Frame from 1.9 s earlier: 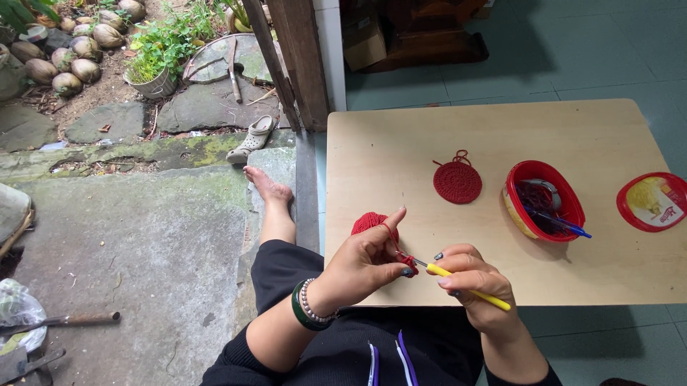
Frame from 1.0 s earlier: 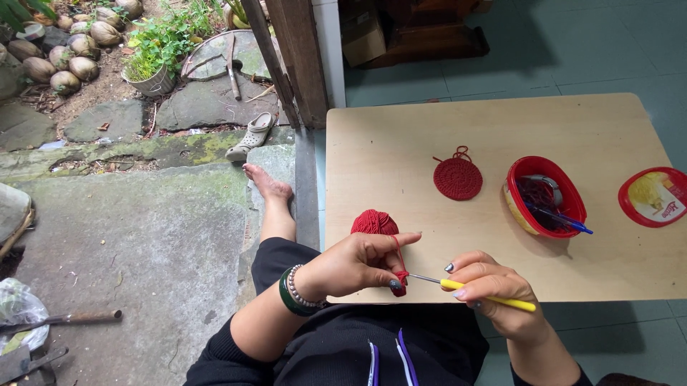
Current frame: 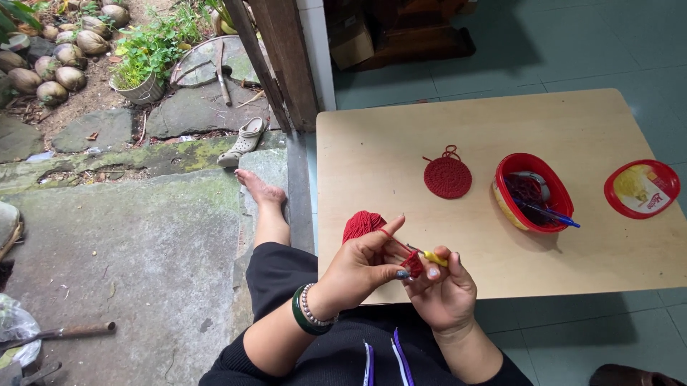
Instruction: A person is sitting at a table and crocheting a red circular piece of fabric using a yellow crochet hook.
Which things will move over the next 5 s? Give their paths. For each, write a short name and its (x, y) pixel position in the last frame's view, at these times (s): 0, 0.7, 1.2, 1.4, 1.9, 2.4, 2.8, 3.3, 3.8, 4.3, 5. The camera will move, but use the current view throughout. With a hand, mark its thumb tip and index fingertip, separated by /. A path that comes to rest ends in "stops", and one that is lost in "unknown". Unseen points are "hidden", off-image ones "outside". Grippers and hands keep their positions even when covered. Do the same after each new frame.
yellow crochet hook: (433, 257) (437, 265) (439, 267) (438, 271) (440, 267) (434, 265) (437, 266) (444, 258) (440, 255) (436, 258) (430, 257)
small unfinished red crochet piece: (412, 265) (410, 270) (412, 278) (415, 281) (419, 272) (409, 265) (414, 269) (418, 260) (413, 252) (407, 253) (401, 254)
left hand: (405, 270)/(403, 219) (413, 274)/(392, 207) (411, 287)/(369, 200) (414, 282)/(369, 201) (405, 267)/(373, 200) (397, 244)/(380, 200) (403, 250)/(380, 203) (397, 245)/(378, 203) (404, 257)/(380, 204) (401, 257)/(378, 194) (392, 248)/(390, 208)
right hand: (453, 254)/(441, 253) (454, 254)/(438, 261) (452, 252)/(435, 265) (451, 256)/(433, 270) (460, 257)/(445, 265) (451, 256)/(433, 261) (456, 257)/(436, 262) (466, 251)/(445, 255) (454, 253)/(436, 249) (444, 255)/(427, 249) (443, 260)/(429, 251)

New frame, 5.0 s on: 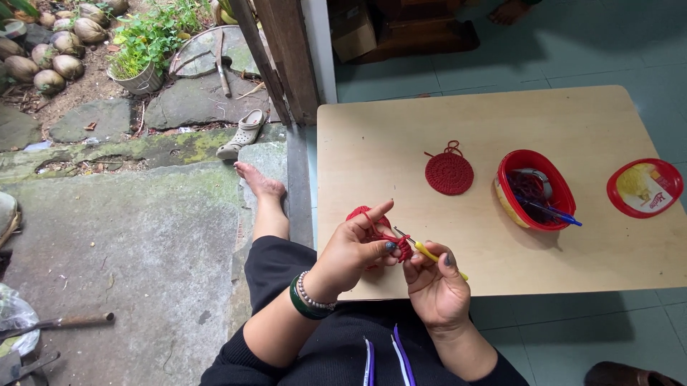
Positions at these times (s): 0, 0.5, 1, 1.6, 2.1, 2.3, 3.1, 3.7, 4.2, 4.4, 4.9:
yellow crochet hook: (430, 254) (430, 257) (438, 269) (443, 272) (444, 263) (454, 271) (463, 278) (442, 284) (438, 298) (439, 298) (460, 305)
small unfinished red crochet piece: (401, 250) (400, 246) (403, 254) (408, 251) (411, 255) (414, 269) (408, 256) (418, 246) (415, 262) (409, 262) (405, 261)
left hand: (393, 244)/(391, 203) (392, 240)/(389, 205) (391, 240)/(394, 208) (398, 249)/(385, 202) (398, 250)/(397, 211) (400, 257)/(409, 225) (396, 252)/(408, 252) (408, 245)/(404, 211) (406, 265)/(417, 230) (398, 264)/(409, 226) (399, 261)/(410, 232)
right hand: (444, 257)/(430, 247) (442, 261)/(428, 249) (441, 273)/(427, 263) (442, 273)/(428, 263) (446, 272)/(441, 256) (465, 276)/(448, 276) (453, 280)/(435, 277) (436, 281)/(424, 266) (430, 307)/(416, 287) (433, 302)/(416, 293) (451, 307)/(433, 297)

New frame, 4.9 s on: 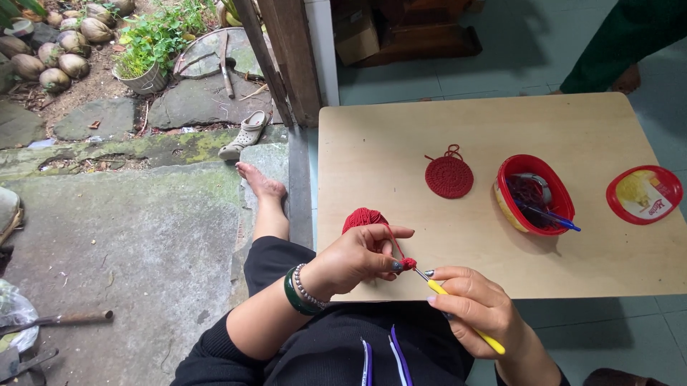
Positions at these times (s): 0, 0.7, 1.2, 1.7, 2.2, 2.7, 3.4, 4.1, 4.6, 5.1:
yellow crochet hook: (459, 309) (436, 302) (450, 291) (461, 271) (466, 272) (473, 273) (440, 238) stops
yellow crochet hook: hidden hidden hidden hidden hidden hidden hidden outside (645, 233) (428, 268)
small unfinished red crochet piece: (406, 264) (414, 264) (403, 259) (401, 262) (399, 263) (399, 260) (383, 243) (375, 247) (372, 248) (384, 255)
left hand: (400, 264)/(411, 236) (406, 263)/(414, 239) (401, 265)/(398, 213) (395, 262)/(391, 212) (395, 262)/(392, 214) (395, 258)/(394, 215) (380, 242)/(375, 212) (372, 241)/(374, 217) (367, 242)/(370, 222) (383, 252)/(389, 229)
right hand: (451, 311)/(433, 300) (425, 304)/(422, 287) (450, 299)/(433, 272) (468, 262)/(446, 262) (459, 267)/(448, 265) (460, 272)/(451, 264) (441, 241)/(435, 230) outside (627, 227)/(610, 216) (431, 270)/(413, 259)

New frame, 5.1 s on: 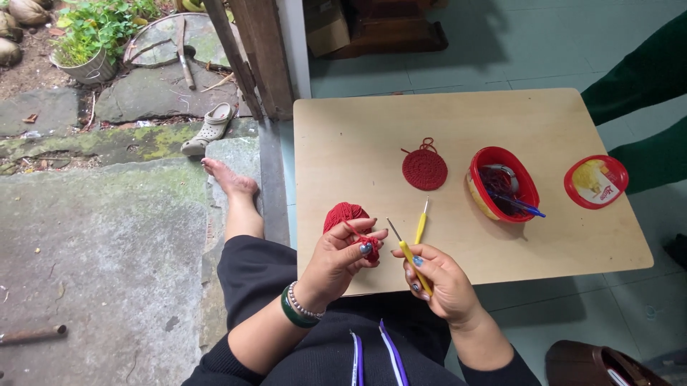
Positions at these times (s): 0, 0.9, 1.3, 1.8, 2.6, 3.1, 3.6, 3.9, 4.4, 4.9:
yellow crochet hook: (411, 258) (382, 250) (386, 278) (394, 303) (429, 259) (427, 266) (423, 271) (419, 260) (415, 261) (414, 255)
small unfinished red crochet piece: (369, 249) (344, 238) (354, 260) (339, 246) (360, 251) (366, 260) (369, 262) (371, 261) (371, 256) (368, 249)
left hand: (368, 245)/(373, 222) (340, 233)/(338, 211) (347, 255)/(346, 229) (334, 244)/(327, 217) (358, 250)/(358, 224) (365, 257)/(366, 233) (366, 261)/(357, 220) (367, 261)/(347, 211) (369, 255)/(332, 205) (360, 254)/(348, 211)
right hand: (414, 261)/(395, 251) (403, 277)/(397, 247) (381, 268)/(369, 246) (387, 297)/(373, 284) (420, 253)/(407, 247) (416, 261)/(403, 256) (405, 264)/(394, 257) (410, 254)/(398, 249) (412, 255)/(394, 245) (411, 249)/(395, 239)

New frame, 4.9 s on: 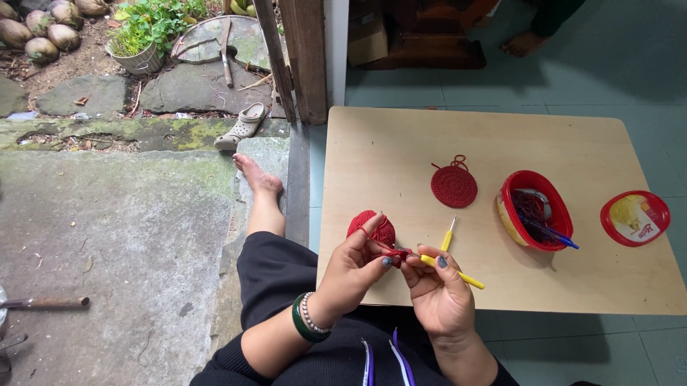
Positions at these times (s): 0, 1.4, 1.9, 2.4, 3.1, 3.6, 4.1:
yellow crochet hook: (442, 267) (442, 275) (440, 273) (438, 271) (458, 281) stops
small unfinished red crochet piece: (396, 256) (407, 254) (408, 251) (407, 259) (404, 269) stops
left hand: (389, 259)/(380, 216) (398, 258)/(379, 210) (399, 262)/(386, 216) (395, 258)/(395, 219) (394, 261)/(398, 217) (398, 260)/(406, 228) (404, 268)/(407, 225)
right hand: (439, 261)/(424, 249) (437, 266)/(426, 252) (436, 263)/(425, 247) (438, 268)/(431, 262) (441, 274)/(429, 272) stops

